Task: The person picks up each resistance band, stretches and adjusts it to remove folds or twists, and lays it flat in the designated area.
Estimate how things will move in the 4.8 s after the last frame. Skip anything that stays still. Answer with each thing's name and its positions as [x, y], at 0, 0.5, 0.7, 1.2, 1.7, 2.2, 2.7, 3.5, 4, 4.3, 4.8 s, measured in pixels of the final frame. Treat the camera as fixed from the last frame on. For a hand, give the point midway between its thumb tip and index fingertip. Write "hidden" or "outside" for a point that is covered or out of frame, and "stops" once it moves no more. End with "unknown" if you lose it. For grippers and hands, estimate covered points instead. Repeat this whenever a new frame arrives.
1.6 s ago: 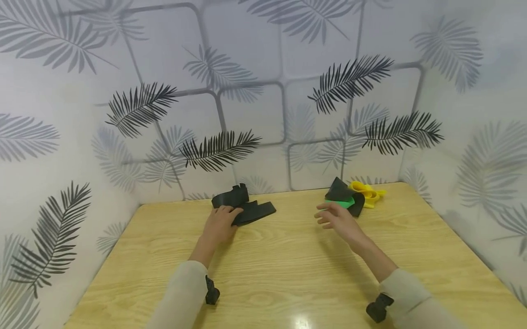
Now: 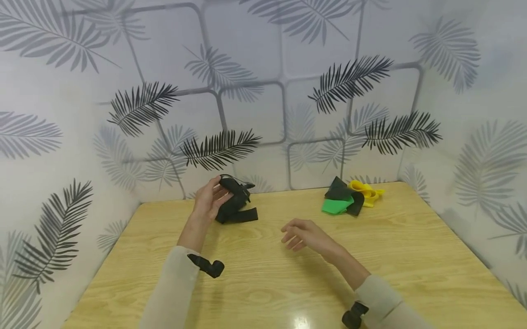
black resistance band: [234, 192] [245, 193] [249, 196] [256, 212] [256, 221] [262, 214] [252, 219] [245, 237] [243, 249] [243, 257] [243, 265]
left hand: [226, 176] [231, 187] [238, 188] [252, 190] [254, 199] [253, 185] [247, 186] [242, 195] [243, 201] [244, 205] [247, 217]
right hand: [285, 224] [276, 224] [275, 221] [267, 219] [261, 235] [263, 224] [254, 237] [250, 258] [246, 288] [244, 300] [244, 303]

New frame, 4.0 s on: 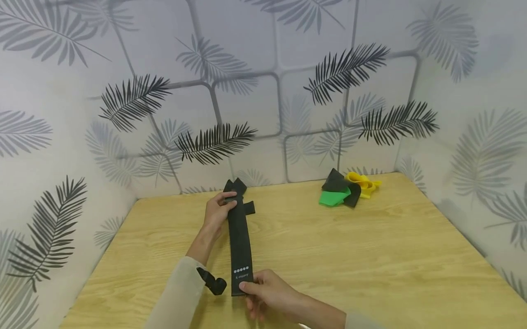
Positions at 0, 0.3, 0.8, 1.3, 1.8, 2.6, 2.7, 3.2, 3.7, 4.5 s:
black resistance band: [240, 243] [240, 251] [240, 259] [240, 264] stops
left hand: [240, 195] [240, 200] [244, 212] [245, 213] [246, 211] [247, 211] [246, 211] [247, 210] [237, 200] [224, 196]
right hand: [244, 282] [241, 294] [242, 296] [241, 302] [244, 304] [247, 310] [247, 310] [248, 311] [248, 311] [258, 258]

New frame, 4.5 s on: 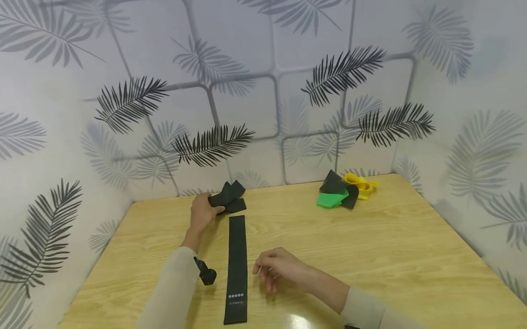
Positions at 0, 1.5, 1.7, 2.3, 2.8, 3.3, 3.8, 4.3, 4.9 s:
black resistance band: [224, 196] [203, 183] [205, 184] [218, 173] [234, 187] [248, 192] [243, 199] [243, 204] [245, 213]
left hand: [222, 197] [203, 166] [205, 162] [214, 149] [232, 154] [251, 158] [241, 161] [237, 167] [238, 170]
right hand: [256, 261] [261, 261] [261, 261] [261, 256] [265, 229] [252, 218] [247, 223] [248, 228] [249, 249]

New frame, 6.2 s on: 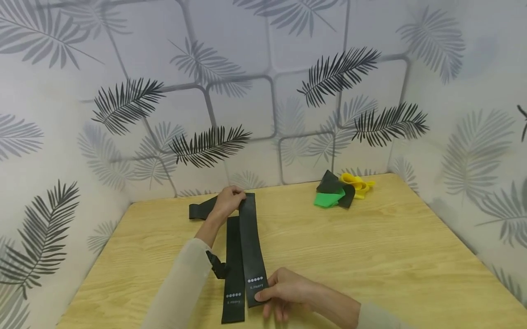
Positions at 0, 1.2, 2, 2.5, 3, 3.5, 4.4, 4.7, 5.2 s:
black resistance band: [250, 248] [255, 256] [249, 257] [248, 258] [248, 260] [259, 270] stops
left hand: [248, 191] [255, 209] [254, 209] [254, 209] [254, 210] [228, 204] [225, 210] [222, 214] [203, 180]
right hand: [261, 291] [262, 307] [265, 308] [273, 308] [273, 301] [275, 299] [272, 280] [273, 274] [273, 255]

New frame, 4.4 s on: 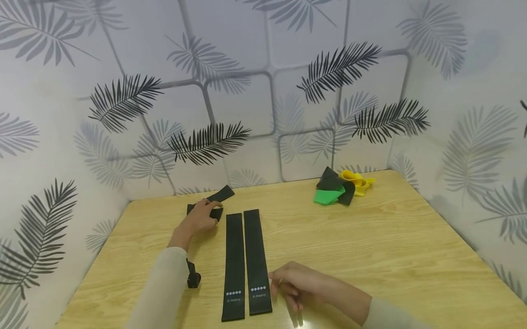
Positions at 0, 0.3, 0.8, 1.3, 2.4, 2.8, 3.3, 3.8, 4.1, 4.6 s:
black resistance band: [207, 203] [207, 202] [203, 200] [209, 177] [239, 174] [252, 187] [255, 194] [261, 203] [263, 210] [264, 215]
left hand: [224, 208] [221, 212] [202, 178] [198, 161] [236, 143] [251, 142] [247, 146] [249, 152] [249, 154] [253, 161]
right hand: [272, 278] [273, 272] [273, 254] [267, 236] [253, 183] [247, 187] [252, 197] [259, 207] [264, 220] [265, 246]

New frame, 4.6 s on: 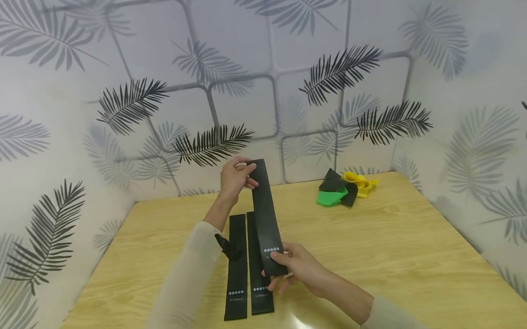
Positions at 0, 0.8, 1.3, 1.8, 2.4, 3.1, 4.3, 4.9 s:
black resistance band: [266, 216] [277, 238] [281, 251] [281, 256] stops
left hand: [256, 162] [270, 186] [275, 197] [274, 203] stops
right hand: [268, 246] [286, 284] [291, 294] [291, 298] [291, 297] [290, 299] [294, 302] [299, 300]

